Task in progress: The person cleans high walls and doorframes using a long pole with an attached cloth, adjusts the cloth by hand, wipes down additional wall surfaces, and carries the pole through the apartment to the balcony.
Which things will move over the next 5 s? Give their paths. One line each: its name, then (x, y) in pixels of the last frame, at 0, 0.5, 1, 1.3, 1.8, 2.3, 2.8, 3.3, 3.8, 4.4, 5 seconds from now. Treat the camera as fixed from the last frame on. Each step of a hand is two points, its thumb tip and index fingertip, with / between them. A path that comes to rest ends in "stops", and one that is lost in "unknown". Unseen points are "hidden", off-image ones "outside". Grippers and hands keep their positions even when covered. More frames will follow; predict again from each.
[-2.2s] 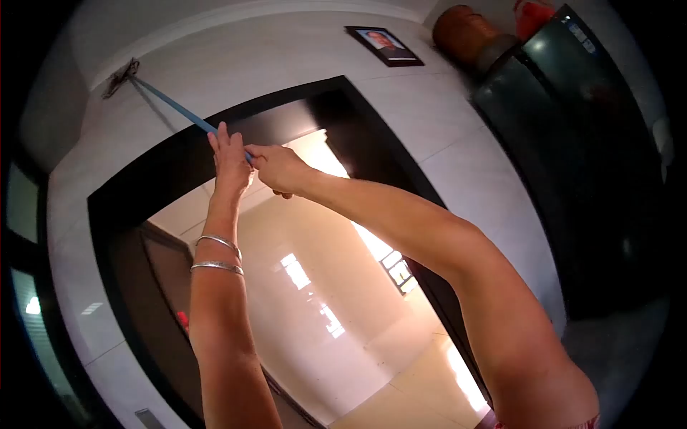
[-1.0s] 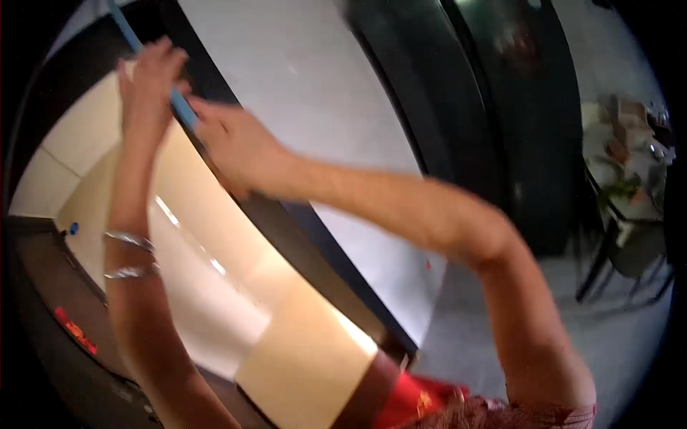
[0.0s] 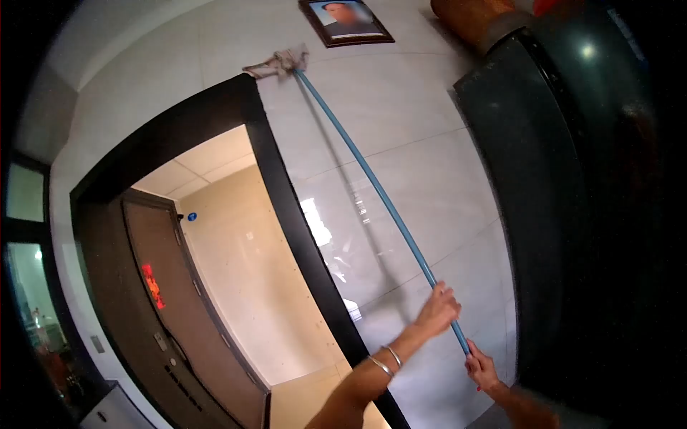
long blue pole: (381, 193) (369, 168) (371, 207) (329, 194) (188, 268) (216, 242) (307, 230) (195, 258) (106, 285) (117, 345) (154, 391)
pinkish cleaning cloth: (280, 63) (302, 37) (294, 64) (243, 67) (94, 179) (108, 163) (191, 99) (98, 167) (56, 219) (56, 295) (75, 313)
left hand: (451, 315)/(453, 317) (410, 241)/(414, 239) (426, 309)/(425, 307) (378, 277)/(375, 278) (257, 311)/(252, 306) (281, 284)/(284, 283) (380, 313)/(379, 314) (224, 314)/(222, 316) (134, 324)/(134, 322) (139, 365)/(140, 361) (205, 425)/(206, 417)
right hand: (469, 357)/(467, 342) (431, 291)/(430, 275) (441, 349)/(440, 335) (399, 329)/(397, 314) (292, 348)/(283, 331) (331, 328)/(327, 315) (413, 360)/(411, 351) (243, 367)/(244, 356) (157, 360)/(160, 353) (177, 403)/(179, 398) outside

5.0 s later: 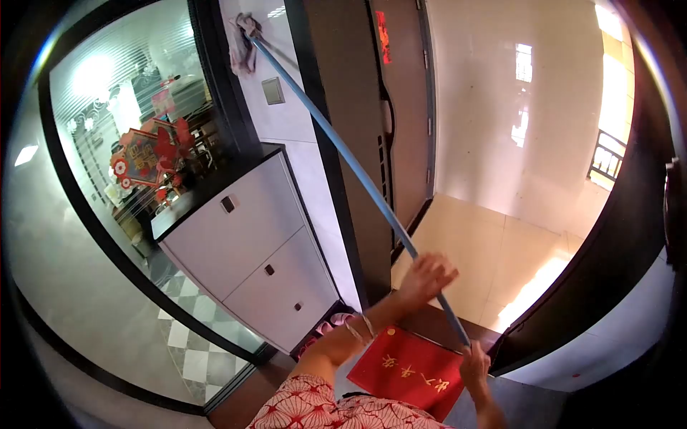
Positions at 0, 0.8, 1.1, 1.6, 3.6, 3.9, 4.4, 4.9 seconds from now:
long blue pole: (367, 184) (349, 192) (332, 211) (338, 174) (283, 150) (281, 96) (341, 149) (317, 123)
pinkish cleaning cloth: (244, 41) (228, 73) (232, 89) (226, 64) (211, 28) outside outside outside
left hand: (441, 280)/(457, 271) (410, 269)/(425, 261) (381, 255)/(382, 245) (375, 210)/(388, 201) (284, 191)/(282, 183) (286, 108)/(282, 109) (347, 213)/(336, 197) (325, 163)/(313, 151)
right hand: (464, 348)/(467, 349) (448, 334)/(452, 338) (437, 366)/(441, 366) (439, 325)/(445, 330) (336, 342)/(336, 343) (342, 282)/(342, 274) (374, 354)/(371, 360) (363, 330)/(362, 335)

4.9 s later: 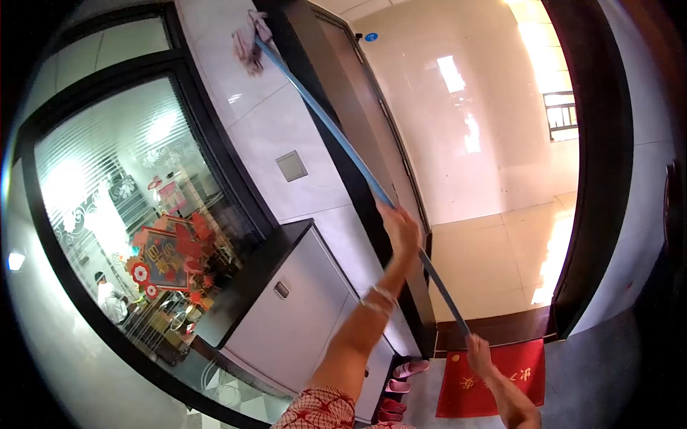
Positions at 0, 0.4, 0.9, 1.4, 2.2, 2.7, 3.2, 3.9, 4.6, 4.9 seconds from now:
long blue pole: (368, 177) (373, 187) (330, 131) (285, 160) (343, 282) (298, 237) (270, 181) (344, 268) (396, 225) (390, 188)
pinkish cleaning cloth: (250, 42) (249, 49) (223, 31) (203, 88) (239, 169) (212, 126) (198, 101) (236, 161) (279, 91) (263, 61)
left hand: (399, 204)/(382, 198) (402, 213)/(386, 206) (350, 145)/(339, 142) (307, 167)/(299, 169) (370, 298)/(352, 296) (320, 251)/(300, 243) (290, 195)/(279, 192) (378, 289)/(357, 288) (450, 267)/(436, 261) (427, 212)/(416, 211)
right hand: (469, 339)/(466, 347) (468, 344)/(468, 351) (439, 303)/(441, 298) (416, 310)/(416, 305) (462, 389)/(461, 391) (411, 368)/(411, 365) (384, 318)/(381, 315) (466, 381)/(466, 381) (494, 379)/(496, 378) (496, 334)/(499, 340)

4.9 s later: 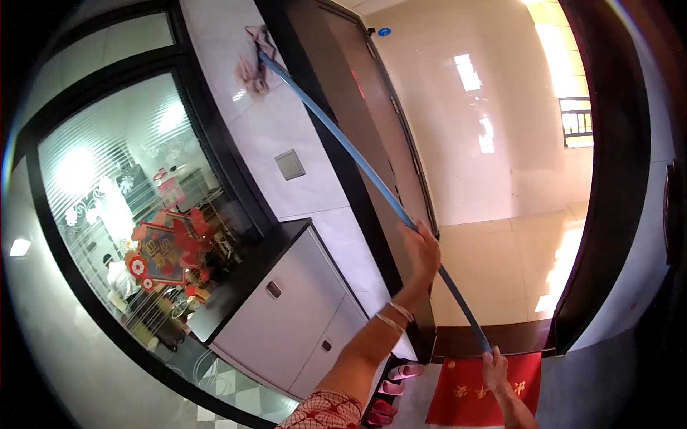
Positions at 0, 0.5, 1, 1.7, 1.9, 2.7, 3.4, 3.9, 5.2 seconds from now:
long blue pole: (386, 193) (353, 203) (363, 244) (372, 248) (366, 235) (400, 214) (364, 135) (304, 120) (211, 150)
pinkish cleaning cloth: (255, 60) (240, 58) (253, 99) (265, 109) (253, 100) (273, 90) (247, 12) (230, 3) (153, 53)
left hand: (422, 223)/(411, 219) (388, 233)/(377, 223) (416, 311)/(418, 304) (424, 301)/(430, 295) (413, 272)/(417, 264) (454, 252)/(457, 254) (397, 153)/(398, 144) (325, 116)/(318, 124) (222, 158)/(211, 164)
right hand: (487, 353)/(490, 359) (453, 368)/(453, 369) (462, 409)/(465, 407) (465, 403)/(471, 406) (465, 379)/(471, 384) (508, 364)/(508, 372) (463, 292)/(466, 296) (418, 279)/(412, 269) (340, 299)/(337, 298)

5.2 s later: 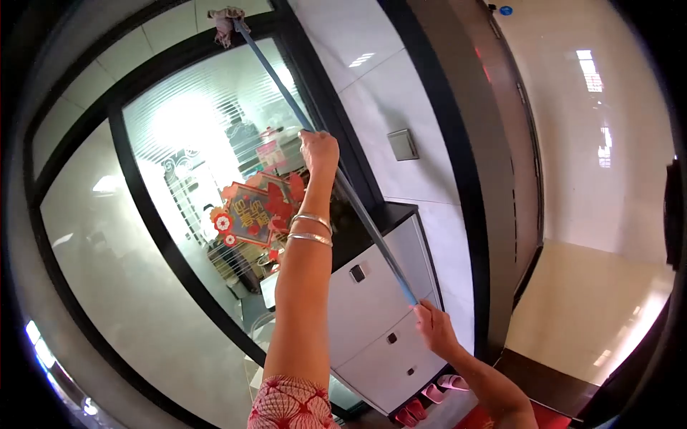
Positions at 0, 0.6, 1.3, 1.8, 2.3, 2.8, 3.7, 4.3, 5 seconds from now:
long blue pole: (306, 123) (338, 123) (164, 165) (71, 247) (105, 288) (133, 241) (340, 180) (279, 205) (191, 266)
pinkish cleaning cloth: (225, 24) (246, 4) (62, 97) hidden (28, 238) (46, 167) (279, 19) (228, 51) (97, 144)
left hand: (321, 131)/(310, 136) (363, 136)/(343, 132) (210, 163)/(203, 164) (95, 231)/(96, 233) (85, 245)/(86, 246) (156, 241)/(154, 234) (356, 205)/(342, 197) (301, 251)/(286, 238) (223, 306)/(210, 295)
right hand: (417, 312)/(415, 309) (438, 323)/(432, 324) (373, 357)/(371, 367) (197, 355)/(192, 351) (164, 349)/(172, 347) (282, 365)/(288, 362) (393, 349)/(395, 349) (342, 371)/(345, 373) (310, 391)/(313, 390)

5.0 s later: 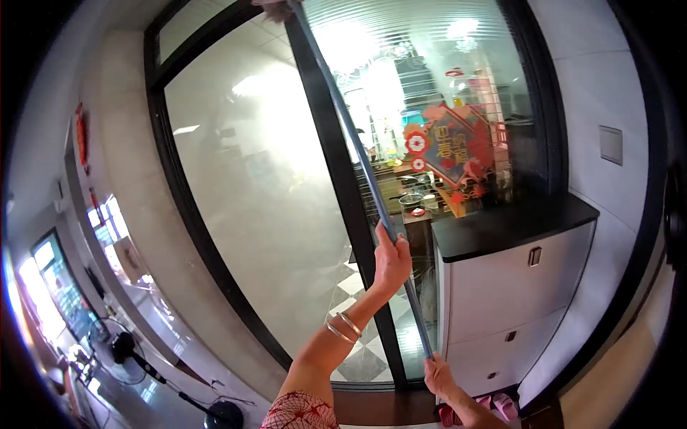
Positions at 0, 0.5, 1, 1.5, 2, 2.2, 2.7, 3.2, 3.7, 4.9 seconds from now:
long blue pole: (368, 177) (297, 223) (251, 282) (323, 352) (404, 405) (420, 422) outside outside outside (483, 399)
pinkish cleaning cloth: (276, 9) (201, 115) (149, 132) (218, 230) (321, 323) (355, 336) (399, 366) (412, 358) (406, 318) (467, 344)
left hand: (400, 237)/(388, 219) (321, 236)/(311, 230) (293, 296)/(283, 282) (419, 402)/(415, 380) (396, 391)/(398, 386) (413, 414)/(424, 403) (366, 345)/(394, 347) (401, 331)/(411, 332) (394, 290)/(405, 293) (452, 373)/(450, 335)
right hand: (426, 363)/(427, 362) (409, 339)/(410, 338) (391, 399)/(393, 397) (402, 409)/(404, 405) outside outside outside outside outside outside

